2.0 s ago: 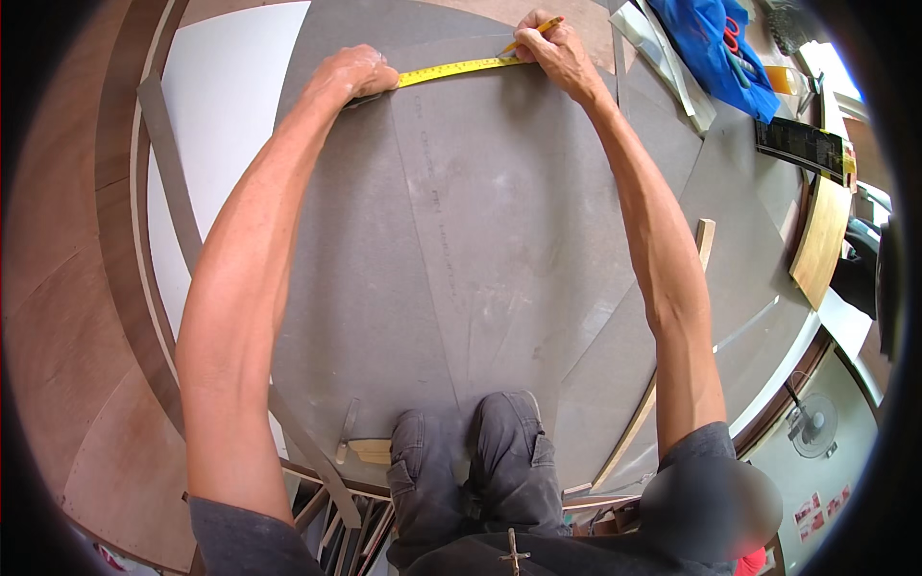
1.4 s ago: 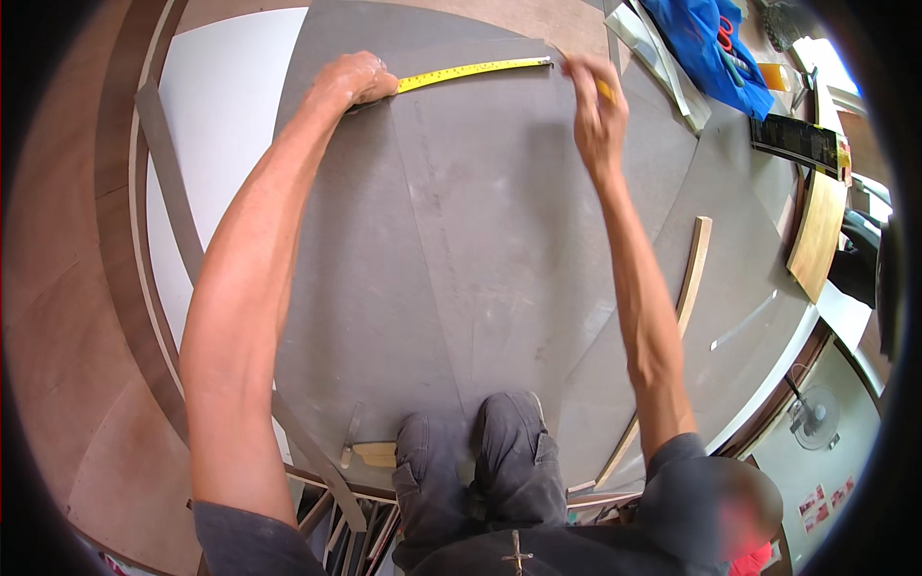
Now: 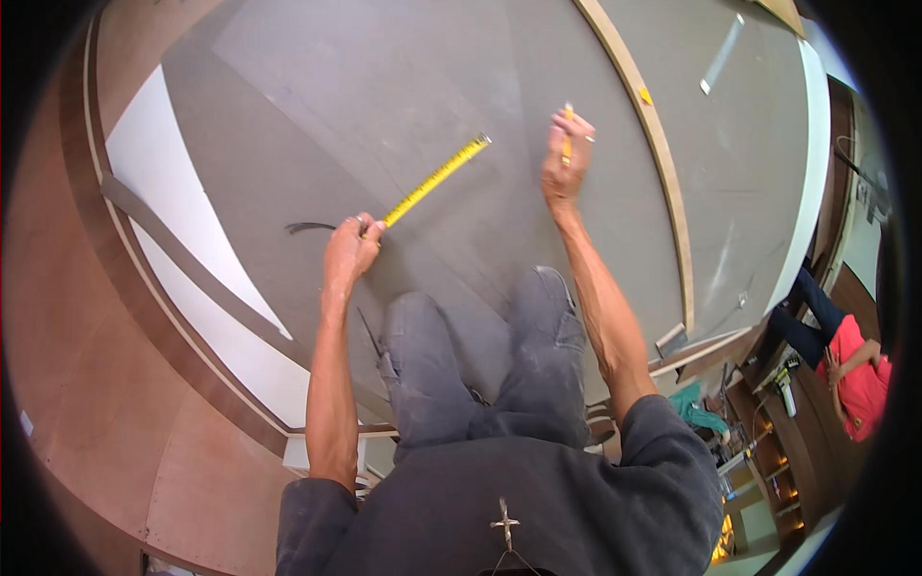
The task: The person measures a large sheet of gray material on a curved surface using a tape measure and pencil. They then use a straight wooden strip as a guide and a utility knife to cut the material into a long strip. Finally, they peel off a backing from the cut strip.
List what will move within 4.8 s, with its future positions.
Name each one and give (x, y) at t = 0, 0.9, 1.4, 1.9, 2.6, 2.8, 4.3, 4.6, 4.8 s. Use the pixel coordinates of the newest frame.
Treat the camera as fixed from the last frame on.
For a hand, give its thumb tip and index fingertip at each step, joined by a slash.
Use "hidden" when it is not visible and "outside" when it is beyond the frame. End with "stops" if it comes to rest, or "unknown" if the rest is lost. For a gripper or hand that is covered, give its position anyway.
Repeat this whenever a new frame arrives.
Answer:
yellow tape measure: (411, 202) (466, 230) (467, 232) (465, 231) (467, 232) (466, 232) (482, 222) (435, 284) (398, 349)
yellow pencil: (566, 135) (551, 178) (517, 174) (512, 175) (514, 176) (512, 175) hidden hidden hidden
left hand: (382, 225)/(376, 233) (437, 245)/(431, 243) (441, 249)/(438, 244) (436, 248)/(435, 243) (436, 250)/(435, 244) (439, 248)/(435, 243) (452, 247)/(448, 245) (416, 324)/(413, 320) (393, 390)/(391, 380)
right hand: (557, 128)/(555, 120) (532, 174)/(538, 175) (497, 175)/(515, 179) (494, 176)/(511, 182) (494, 176)/(512, 181) (494, 174)/(514, 180) (625, 289)/(626, 280) (607, 304)/(613, 292) (599, 294)/(606, 283)

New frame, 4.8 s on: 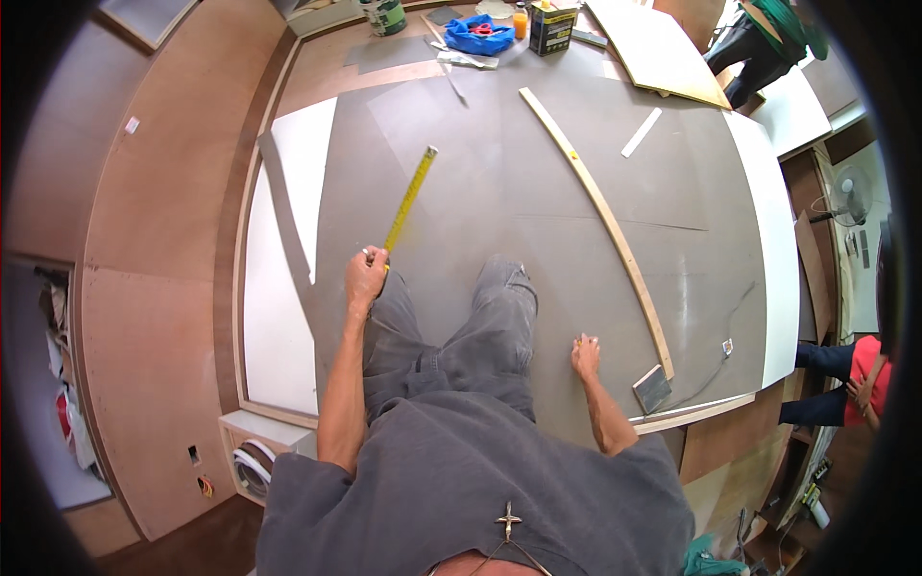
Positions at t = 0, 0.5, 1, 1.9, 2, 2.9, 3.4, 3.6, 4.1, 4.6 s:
yellow tape measure: (402, 216) (426, 267) (491, 316) (515, 321) (521, 321) (511, 327) stops
yellow pencil: hidden hidden hidden (585, 352) (589, 346) (551, 290) stops
left hand: (383, 250)/(383, 258) (410, 296)/(412, 301) (474, 331)/(468, 340) (493, 331)/(488, 331) stops
right hand: (574, 341)/(582, 336) (583, 337)/(589, 338) (553, 280)/(558, 283) (577, 344)/(571, 350) (586, 335)/(578, 342) (535, 292)/(546, 296) stops

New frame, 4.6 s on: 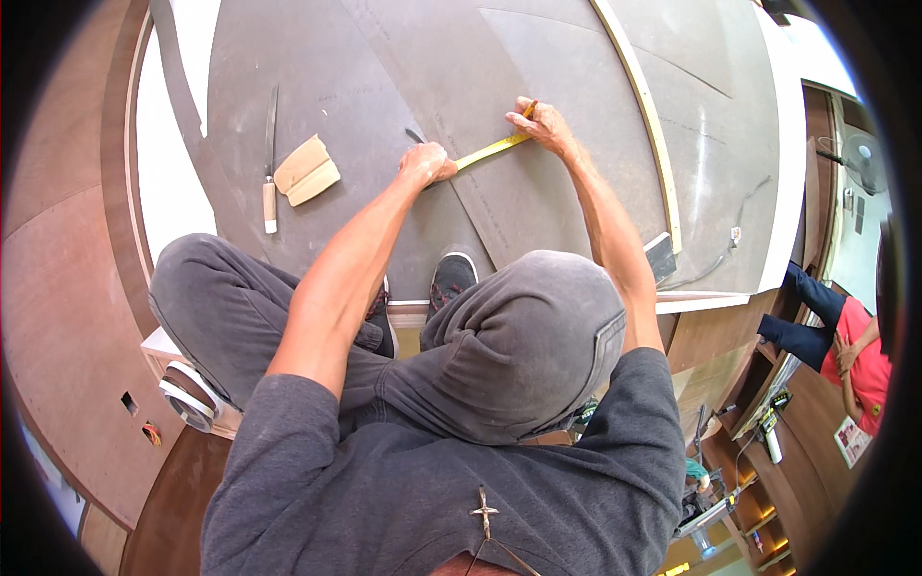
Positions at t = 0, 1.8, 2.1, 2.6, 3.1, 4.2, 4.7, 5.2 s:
yellow tape measure: (474, 157) (392, 16) (347, 41) (338, 40) (308, 46) (224, 122) hidden hidden
gray-handled utility knife: hidden hidden hidden hidden (674, 329) (674, 329) (624, 241) (615, 240)
black-handled scissors: hidden hidden hidden hidden (584, 275) (582, 281) (619, 288) (619, 288)
left hand: (444, 165)/(438, 165) outside/(386, 3) outside/(355, 12) outside outside (222, 86)/(228, 96) (202, 153)/(212, 157) (246, 257)/(248, 258)

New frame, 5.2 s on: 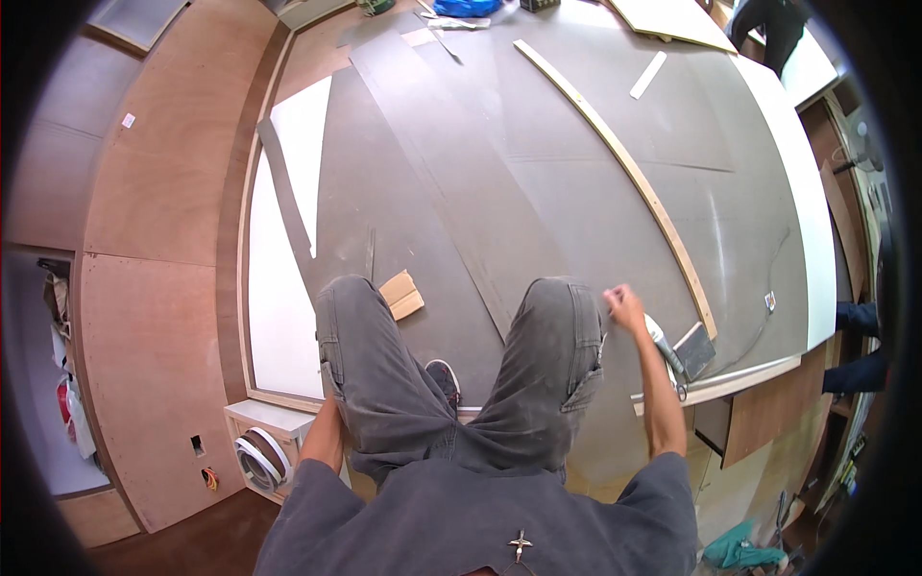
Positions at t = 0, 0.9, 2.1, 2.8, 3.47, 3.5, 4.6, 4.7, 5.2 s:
long wooden strip: (630, 168) (640, 171) (442, 128) (452, 159) stops
gray-handled utility knife: (663, 344) (663, 344) (663, 344) (663, 344) (668, 308) (661, 304) (598, 241) (592, 236) (635, 224)
left hand: (349, 353)/(349, 356) (371, 353)/(371, 355) (371, 372)/(371, 373) (353, 371)/(355, 371) (365, 361)/(366, 360) (368, 360)/(369, 358) (361, 385)/(357, 381) (369, 374)/(365, 369) (384, 231)/(382, 225)
right hand: (606, 292)/(613, 294) (674, 259)/(692, 243) (478, 192)/(492, 176) (586, 341)/(596, 330) (660, 320)/(666, 318) (658, 315)/(662, 314) (551, 258)/(559, 255) (580, 245)/(587, 242) (635, 241)/(647, 225)

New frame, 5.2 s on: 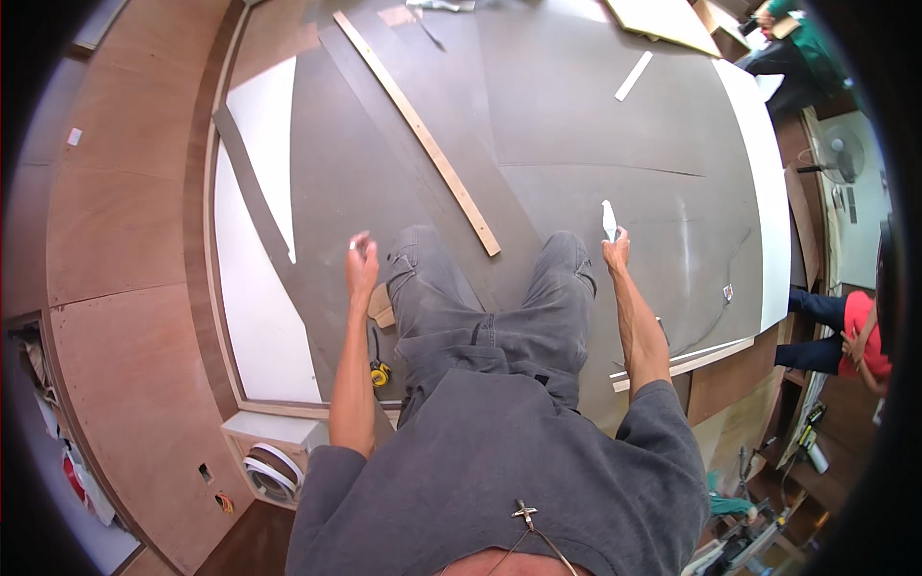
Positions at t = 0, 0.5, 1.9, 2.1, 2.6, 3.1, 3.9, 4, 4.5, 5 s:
long wooden strip: (421, 132) (451, 100) (431, 65) (431, 65) (440, 74) (443, 76) (433, 63) (427, 64) (430, 63) (437, 74)
left hand: (371, 242)/(366, 233) (427, 145)/(403, 150) (443, 150)/(416, 143) stops
right hand: (607, 238)/(619, 222) (475, 222)/(487, 199) (477, 232)/(482, 205) stops

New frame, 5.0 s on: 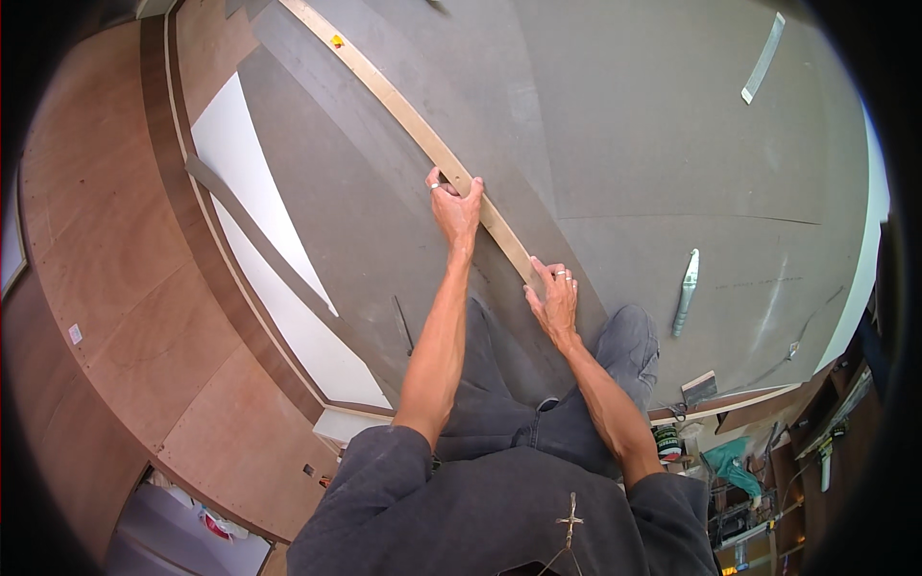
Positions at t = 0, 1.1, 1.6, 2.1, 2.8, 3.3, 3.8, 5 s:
long wooden strip: (424, 135) (429, 138) (465, 187) (461, 176) (442, 151) (427, 134) (415, 120) (380, 80)
gray-handled utility knife: (686, 292) (686, 292) (686, 292) (686, 292) (686, 292) (686, 292) (686, 292) (342, 24)
left hand: (478, 179)/(436, 170) (484, 178)/(438, 167) (496, 225)/(458, 170) (491, 223)/(459, 163) (489, 225)/(458, 162) (493, 230)/(462, 170) (370, 77)/(330, 50) (360, 58)/(320, 25)
right hand: (529, 290)/(536, 258) (531, 287)/(538, 256) (695, 244)/(713, 235) (714, 252)/(724, 241) (717, 254)/(725, 242) (719, 258)/(726, 246) (705, 277)/(718, 265) (331, 32)/(345, 20)

